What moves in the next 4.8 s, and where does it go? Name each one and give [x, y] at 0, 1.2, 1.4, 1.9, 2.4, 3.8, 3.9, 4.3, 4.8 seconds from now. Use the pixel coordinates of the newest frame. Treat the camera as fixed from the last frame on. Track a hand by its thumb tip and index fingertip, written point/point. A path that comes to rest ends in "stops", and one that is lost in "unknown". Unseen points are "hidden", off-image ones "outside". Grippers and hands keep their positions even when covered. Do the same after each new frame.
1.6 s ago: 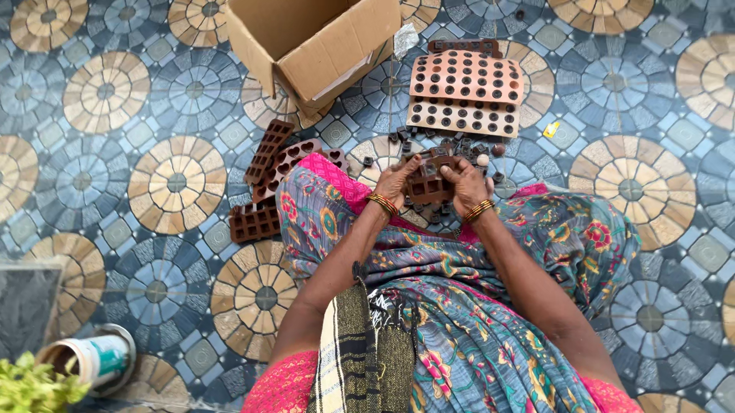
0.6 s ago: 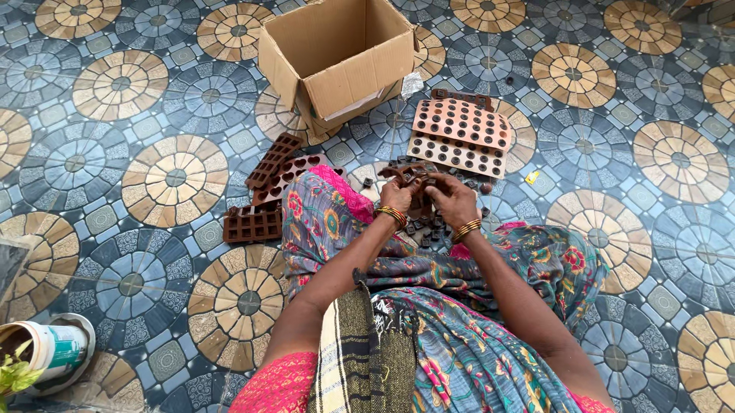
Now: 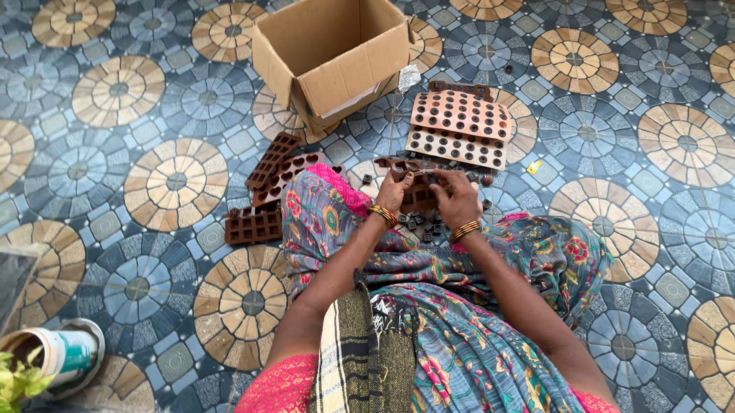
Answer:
left hand: [411, 174]/[409, 168] [419, 181]/[399, 162] [423, 186]/[409, 162] [419, 192]/[418, 177] [417, 192]/[420, 180] [432, 185]/[427, 180] [431, 184]/[425, 181] [425, 183]/[418, 178] [418, 182]/[410, 172]
right hand: [435, 187]/[439, 172] [456, 182]/[458, 169] [450, 180]/[449, 169] [424, 190]/[434, 175] [425, 189]/[433, 178] [442, 185]/[445, 183] [441, 186]/[445, 184] [432, 188]/[446, 179] [447, 188]/[449, 181]

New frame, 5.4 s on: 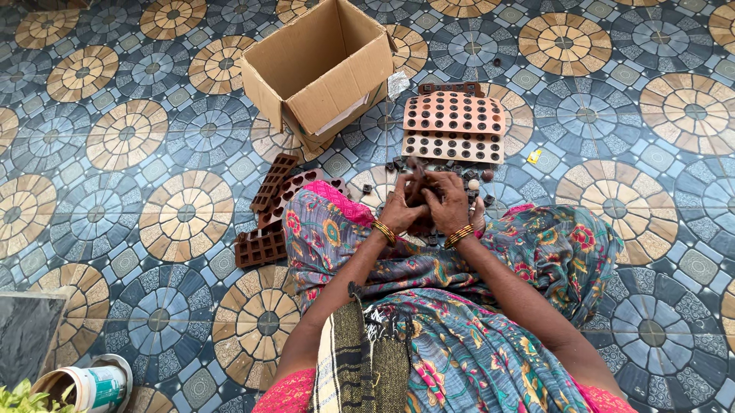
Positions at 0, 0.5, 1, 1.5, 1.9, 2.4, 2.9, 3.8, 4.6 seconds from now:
left hand: [430, 207]/[417, 180] [417, 184]/[420, 188] [400, 175]/[398, 182] [413, 182]/[401, 179] [415, 187]/[400, 176] [406, 177]/[393, 167] [424, 188]/[410, 167] [417, 186]/[395, 168] [418, 184]/[418, 179]
right hand: [426, 192]/[427, 173] [420, 196]/[429, 179] [443, 179]/[443, 174] [421, 192]/[426, 177] [420, 194]/[425, 179] [435, 188]/[443, 171] [430, 188]/[441, 178] [450, 184]/[450, 176] [421, 189]/[425, 172]

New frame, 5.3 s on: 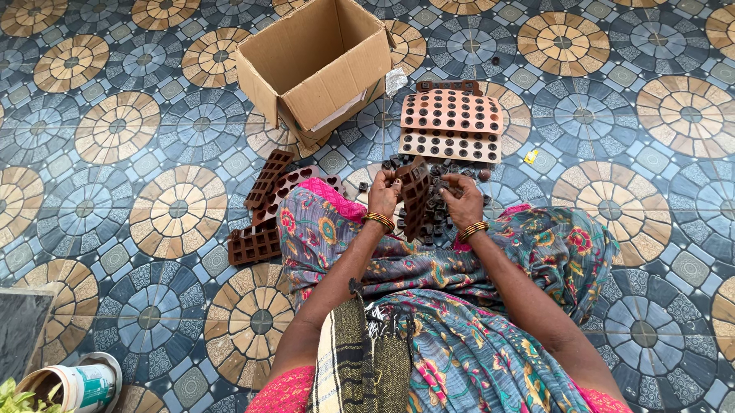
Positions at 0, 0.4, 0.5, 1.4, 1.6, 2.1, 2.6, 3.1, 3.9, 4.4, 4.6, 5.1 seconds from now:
brown silicone mold with square cavities: [413, 197] [420, 202] [421, 202] [419, 195] [422, 207] [422, 206] [420, 205] [282, 148] [271, 180] stops
beige silicone mold with round cavities: [450, 145] [450, 145] [450, 145] [450, 145] [450, 145] [450, 145] [450, 145] [450, 145] [450, 145] [461, 130] [462, 132] [458, 112]
left hand: [400, 180]/[399, 177] [415, 181]/[411, 174] [420, 184]/[414, 173] [408, 177]/[409, 172] [419, 181]/[417, 175] [419, 186]/[418, 183] [416, 184]/[414, 181] [248, 144]/[249, 139] [357, 163]/[337, 143] [404, 172]/[399, 155] [405, 175]/[400, 159] [406, 179]/[400, 168]
right hand: [441, 188]/[444, 178] [424, 188]/[428, 172] [425, 189]/[429, 174] [441, 183]/[440, 176] [437, 183]/[434, 177] [434, 186]/[432, 181] [432, 181]/[431, 173] [452, 189]/[450, 186] [470, 143]/[468, 139] [474, 150]/[475, 139] [473, 150]/[474, 143] [484, 107]/[487, 107]

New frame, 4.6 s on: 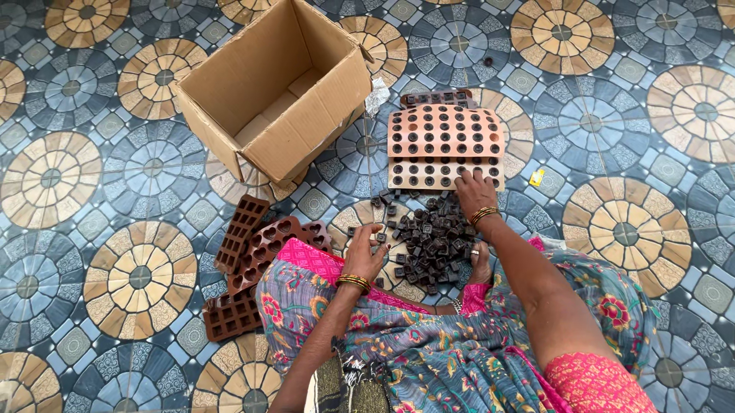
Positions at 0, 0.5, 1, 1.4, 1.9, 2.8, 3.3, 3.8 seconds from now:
beige silicone mold with round cavities: [446, 174] [439, 162] [433, 191] [421, 228] [420, 242] [403, 233] [394, 234] [387, 232]
left hand: [386, 247]/[379, 228] [388, 249]/[380, 234] [416, 241]/[433, 228] [400, 259]/[409, 243] [386, 268]/[393, 257] [396, 266]/[400, 252] [403, 259]/[399, 250] [399, 255]/[396, 249]
right hand: [459, 194]/[460, 186] [469, 157]/[471, 155] [432, 213]/[440, 208] [428, 293]/[431, 282] [461, 273]/[462, 252] [433, 236]/[433, 227] [419, 255]/[418, 246] [408, 277]/[412, 265]

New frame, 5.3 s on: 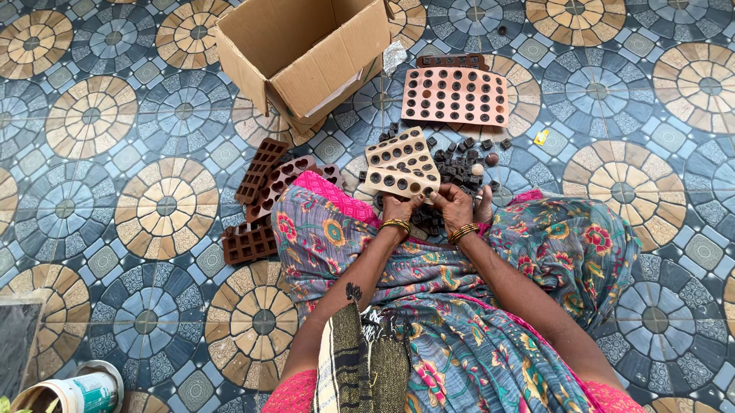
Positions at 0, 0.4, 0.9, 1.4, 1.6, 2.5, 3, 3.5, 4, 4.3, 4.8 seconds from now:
left hand: [424, 197]/[403, 179] [424, 200]/[408, 181] [422, 199]/[413, 185] [426, 202]/[405, 186] [425, 204]/[410, 185] [415, 198]/[407, 192] [418, 199]/[411, 189] [416, 196]/[406, 188] [412, 191]/[400, 190] [408, 191]/[404, 190] [414, 199]/[410, 193]
right hand: [432, 195]/[433, 190] [434, 196]/[435, 194] [425, 200]/[430, 189] [432, 193]/[430, 183] [419, 198]/[417, 185] [420, 203]/[422, 188] [424, 203]/[424, 188] [440, 190]/[444, 183] [422, 195]/[422, 187] [418, 199]/[416, 191] [420, 203]/[421, 187]

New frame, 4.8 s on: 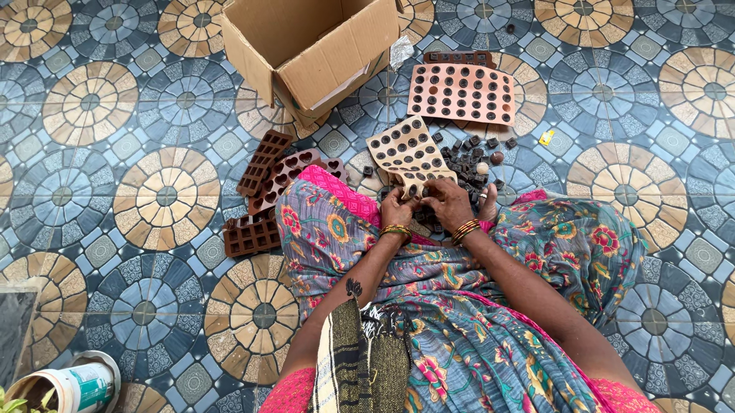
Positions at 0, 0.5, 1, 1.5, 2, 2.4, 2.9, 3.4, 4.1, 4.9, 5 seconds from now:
beige silicone mold with round cavities: [409, 156] [412, 160] [413, 156] [413, 154] [412, 157] [413, 163] [426, 166] stops
left hand: [418, 196]/[414, 190] [416, 193]/[401, 186] [415, 189]/[408, 185] [415, 193]/[411, 189] [414, 193]/[411, 194] [403, 188]/[399, 187] [404, 170]/[402, 160] [425, 196]/[416, 184] [424, 196]/[418, 188] stops
right hand: [425, 199]/[427, 184] [453, 186]/[460, 178] [434, 188]/[430, 179] [421, 196]/[418, 180] [435, 187]/[434, 180] [461, 187]/[468, 177] [445, 180]/[444, 172] [438, 195]/[449, 189] [433, 202]/[436, 189] [426, 197]/[429, 181] [427, 196]/[430, 181]

